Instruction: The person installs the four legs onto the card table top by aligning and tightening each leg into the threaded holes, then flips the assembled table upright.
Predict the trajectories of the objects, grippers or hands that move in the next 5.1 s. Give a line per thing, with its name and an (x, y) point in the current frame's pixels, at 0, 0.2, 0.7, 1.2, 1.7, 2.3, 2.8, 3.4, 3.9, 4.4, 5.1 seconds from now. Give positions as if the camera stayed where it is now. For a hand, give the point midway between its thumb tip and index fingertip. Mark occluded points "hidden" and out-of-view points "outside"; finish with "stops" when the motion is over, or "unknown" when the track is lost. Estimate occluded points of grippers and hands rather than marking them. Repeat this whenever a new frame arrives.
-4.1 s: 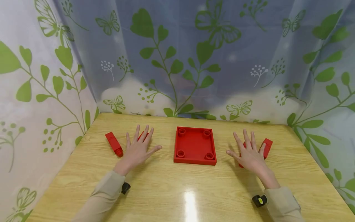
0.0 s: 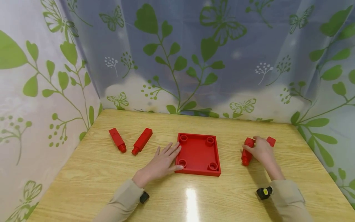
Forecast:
red table leg: (247, 151) (247, 152) (247, 152) (237, 139) (228, 130) (213, 125) (197, 123) (186, 127) stops
right hand: (245, 141) (243, 141) (240, 140) (234, 129) (227, 122) (214, 118) (198, 116) (186, 120) (183, 122) stops

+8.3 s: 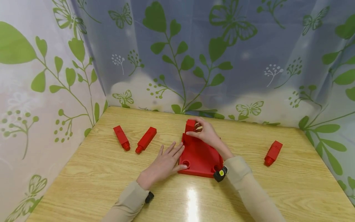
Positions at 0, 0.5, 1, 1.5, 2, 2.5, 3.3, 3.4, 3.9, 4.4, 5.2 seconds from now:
right hand: (188, 125) (189, 125) (188, 125) (187, 125) (188, 126) (194, 128) (216, 129) (220, 130) (246, 132) (265, 137) (272, 141)

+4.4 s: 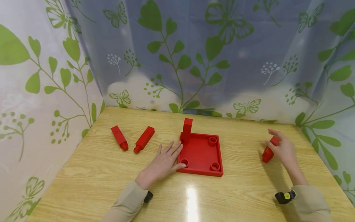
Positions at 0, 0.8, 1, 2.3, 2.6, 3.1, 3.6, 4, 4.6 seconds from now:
red table leg: (271, 150) (270, 150) (270, 151) (262, 143) (255, 136) (242, 134) (229, 128) (221, 127) (216, 130)
right hand: (262, 134) (269, 138) (266, 138) (257, 132) (253, 128) (240, 127) (229, 122) (222, 120) (215, 124)

